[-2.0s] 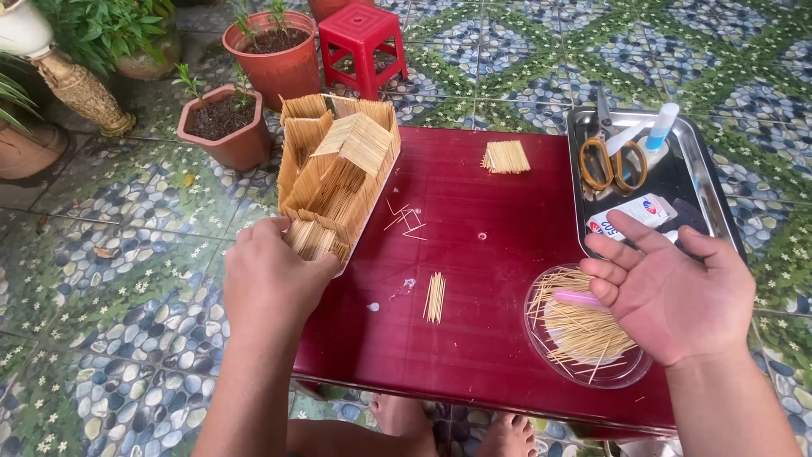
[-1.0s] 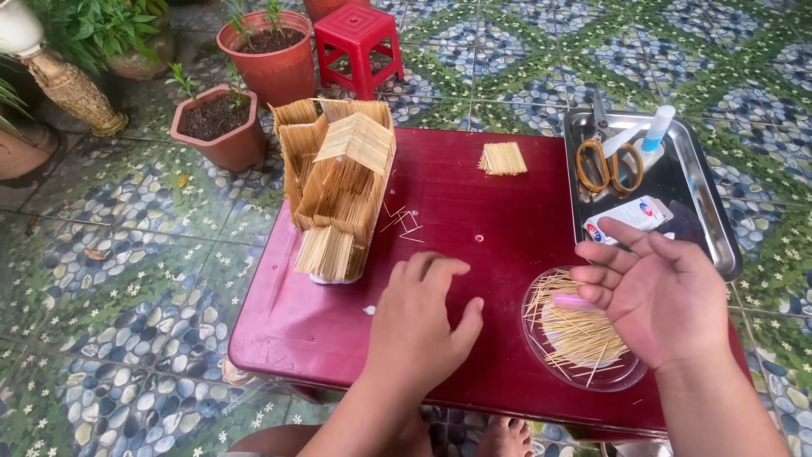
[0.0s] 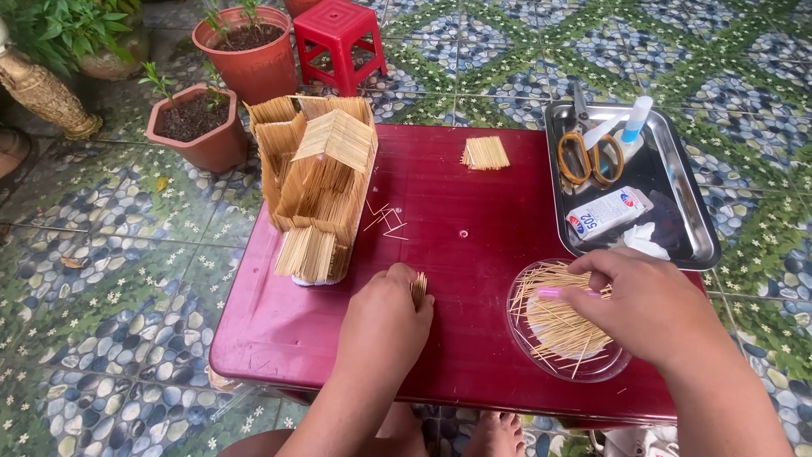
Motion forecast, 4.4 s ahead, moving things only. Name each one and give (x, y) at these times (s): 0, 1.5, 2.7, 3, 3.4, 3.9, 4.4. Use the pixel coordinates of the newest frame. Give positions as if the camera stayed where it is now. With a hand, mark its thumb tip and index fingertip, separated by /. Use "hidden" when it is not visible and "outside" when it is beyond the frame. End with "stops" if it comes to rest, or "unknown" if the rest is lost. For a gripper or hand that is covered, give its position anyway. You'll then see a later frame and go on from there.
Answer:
pink nail clipper: (562, 293) (579, 290) (511, 306) (501, 293) (494, 295) (491, 296) (490, 300)
left hand: (425, 300)/(413, 288) (462, 287)/(466, 296) (469, 287)/(470, 279) (437, 265)/(438, 276) (477, 293)/(472, 290) (469, 287)/(465, 294) (476, 296)/(467, 302)
right hand: (550, 291)/(573, 278) (554, 291)/(555, 303) (478, 304)/(472, 304) (482, 303)/(483, 294) (477, 301)/(466, 292) (475, 311)/(470, 291) (477, 317)/(465, 275)

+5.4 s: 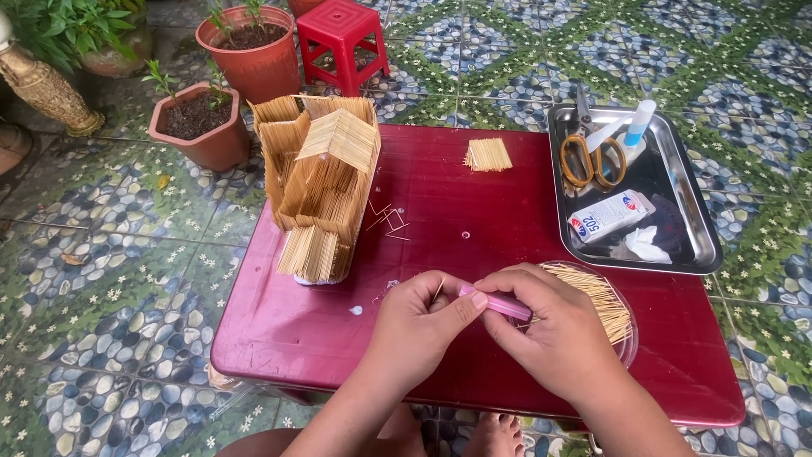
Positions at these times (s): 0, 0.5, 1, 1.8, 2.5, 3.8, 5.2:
pink nail clipper: (497, 303) (500, 277) (493, 292) (515, 270) (498, 295) (503, 290) (509, 284)
single toothpick: (438, 291) (457, 277) (466, 285) (473, 286) (477, 293) stops
left hand: (483, 299)/(473, 304) (454, 279)/(472, 282) (467, 291)/(478, 279) (473, 295)/(478, 296) (478, 298)/(478, 304) stops
right hand: (481, 312)/(477, 292) (494, 286)/(487, 284) (485, 294)/(478, 300) (505, 278)/(501, 285) (485, 296)/(484, 308) (486, 289)/(489, 308) (493, 288)/(496, 302)

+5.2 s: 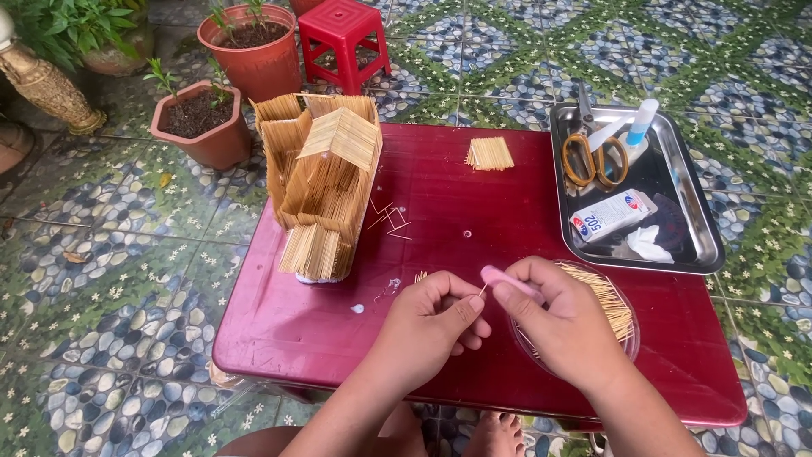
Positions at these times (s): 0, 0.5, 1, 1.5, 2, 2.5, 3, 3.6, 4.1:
pink nail clipper: (510, 283) (523, 273) (494, 300) (510, 281) (506, 287) (503, 291) (503, 290) (520, 299) (507, 307)
single toothpick: (481, 293) (480, 298) (468, 283) (483, 296) (482, 298) (484, 299) (482, 300) stops
right hand: (495, 287)/(497, 301) (512, 276)/(504, 281) (483, 306)/(482, 316) (495, 284)/(499, 303) (490, 289)/(491, 306) (484, 292)/(485, 308) (486, 291)/(484, 306) (478, 334)/(481, 268) (475, 347)/(472, 276)

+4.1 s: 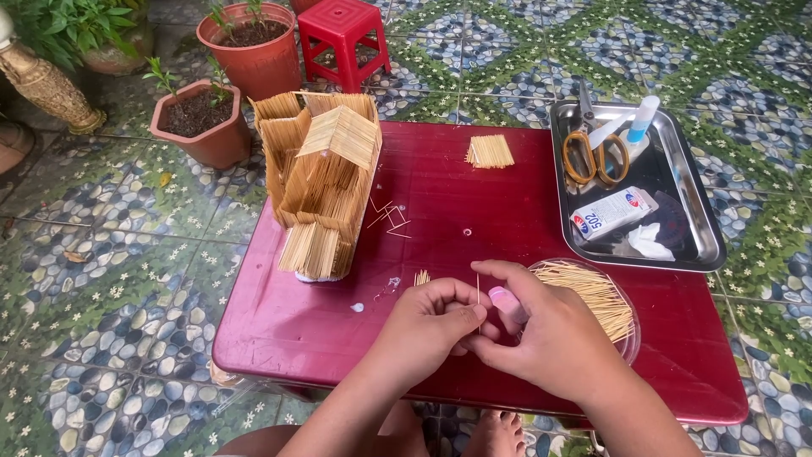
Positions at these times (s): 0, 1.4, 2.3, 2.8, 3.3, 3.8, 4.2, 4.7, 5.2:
pink nail clipper: (507, 305) (505, 306) (508, 303) (518, 299) (519, 304) (515, 304) (593, 269) (576, 291) (541, 283)
single toothpick: (478, 301) (477, 306) (478, 305) (475, 297) (447, 263) hidden hidden hidden hidden
left hand: (485, 308)/(490, 310) (484, 305)/(477, 317) (485, 303)/(477, 316) (473, 295)/(465, 308) (437, 267)/(432, 280) (400, 257)/(398, 240) (417, 267)/(422, 246) (417, 270)/(425, 251) (483, 295)/(484, 281)
right hand: (475, 346)/(472, 274) (476, 347)/(477, 285) (473, 346)/(485, 286) (485, 325)/(492, 285) (491, 310)/(491, 295) (492, 309)/(489, 299) (577, 283)/(582, 267) (561, 289)/(571, 306) (504, 298)/(498, 303)

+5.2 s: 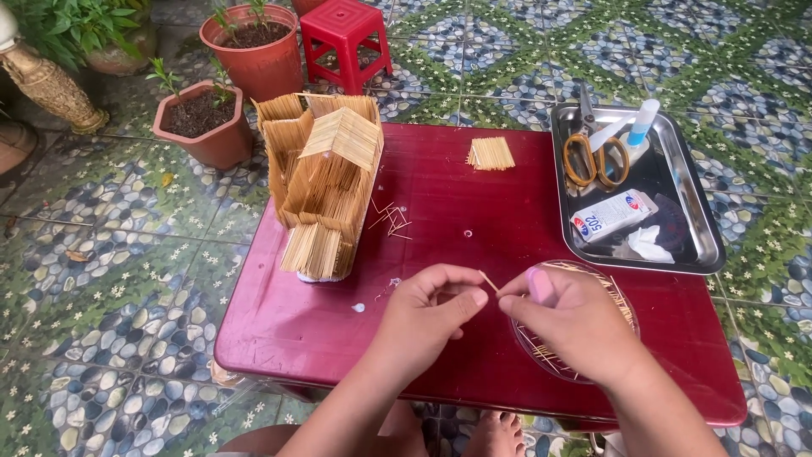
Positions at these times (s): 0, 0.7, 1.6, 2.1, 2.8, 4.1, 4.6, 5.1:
pink nail clipper: (540, 284) (498, 289) (518, 267) (514, 272) (508, 283) (514, 277) (511, 285) (499, 297)
single toothpick: (491, 283) (469, 284) (479, 291) (477, 291) (476, 295) (480, 304) stops
left hand: (483, 295)/(484, 282) (472, 289)/(471, 291) (479, 300)/(477, 311) (471, 296)/(481, 310) (473, 312)/(473, 308) (487, 312)/(481, 315) (485, 306)/(482, 314) (479, 306)/(485, 316)
right hand: (504, 299)/(498, 304) (490, 287)/(488, 309) (511, 266)/(523, 300) (511, 274)/(508, 295) (493, 282)/(503, 310) (511, 279)/(509, 302) (502, 286)/(505, 311) (494, 298)/(489, 318)

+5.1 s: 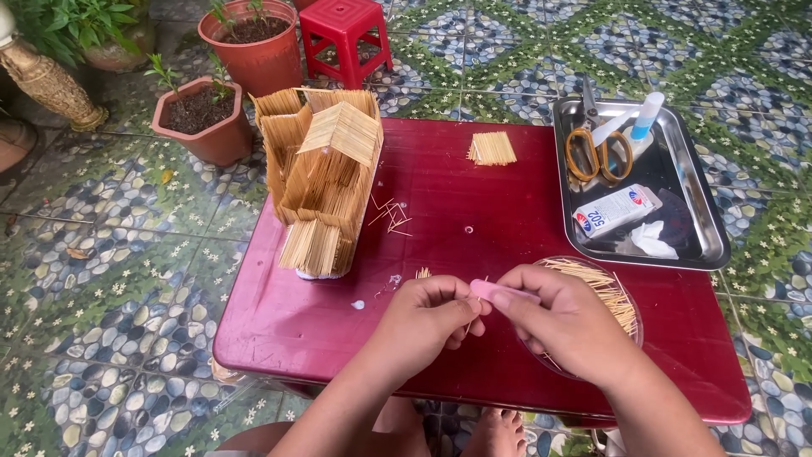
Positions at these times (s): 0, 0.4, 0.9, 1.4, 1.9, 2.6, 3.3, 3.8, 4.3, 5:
pink nail clipper: (500, 293) (530, 286) (511, 312) (508, 314) (511, 312) (523, 312) (522, 303) (521, 301) (522, 302) (564, 291)
single toothpick: (478, 305) (476, 302) (481, 306) (481, 309) (478, 307) (488, 305) (396, 230) hidden hidden hidden
left hand: (479, 303)/(486, 313) (482, 305)/(488, 306) (488, 308)/(486, 310) (486, 310)/(479, 318) (483, 308)/(477, 316) (478, 302)/(472, 311) (397, 248)/(400, 235) (391, 243)/(399, 238) (412, 258)/(407, 233) (437, 272)/(456, 265)
right hand: (494, 294)/(489, 315) (523, 305)/(519, 295) (470, 349)/(473, 276) (474, 350)/(476, 282) (481, 347)/(480, 283) (490, 318)/(493, 309) (495, 308)/(492, 292) (496, 308)/(492, 291) (499, 309)/(493, 294) (559, 297)/(557, 288)

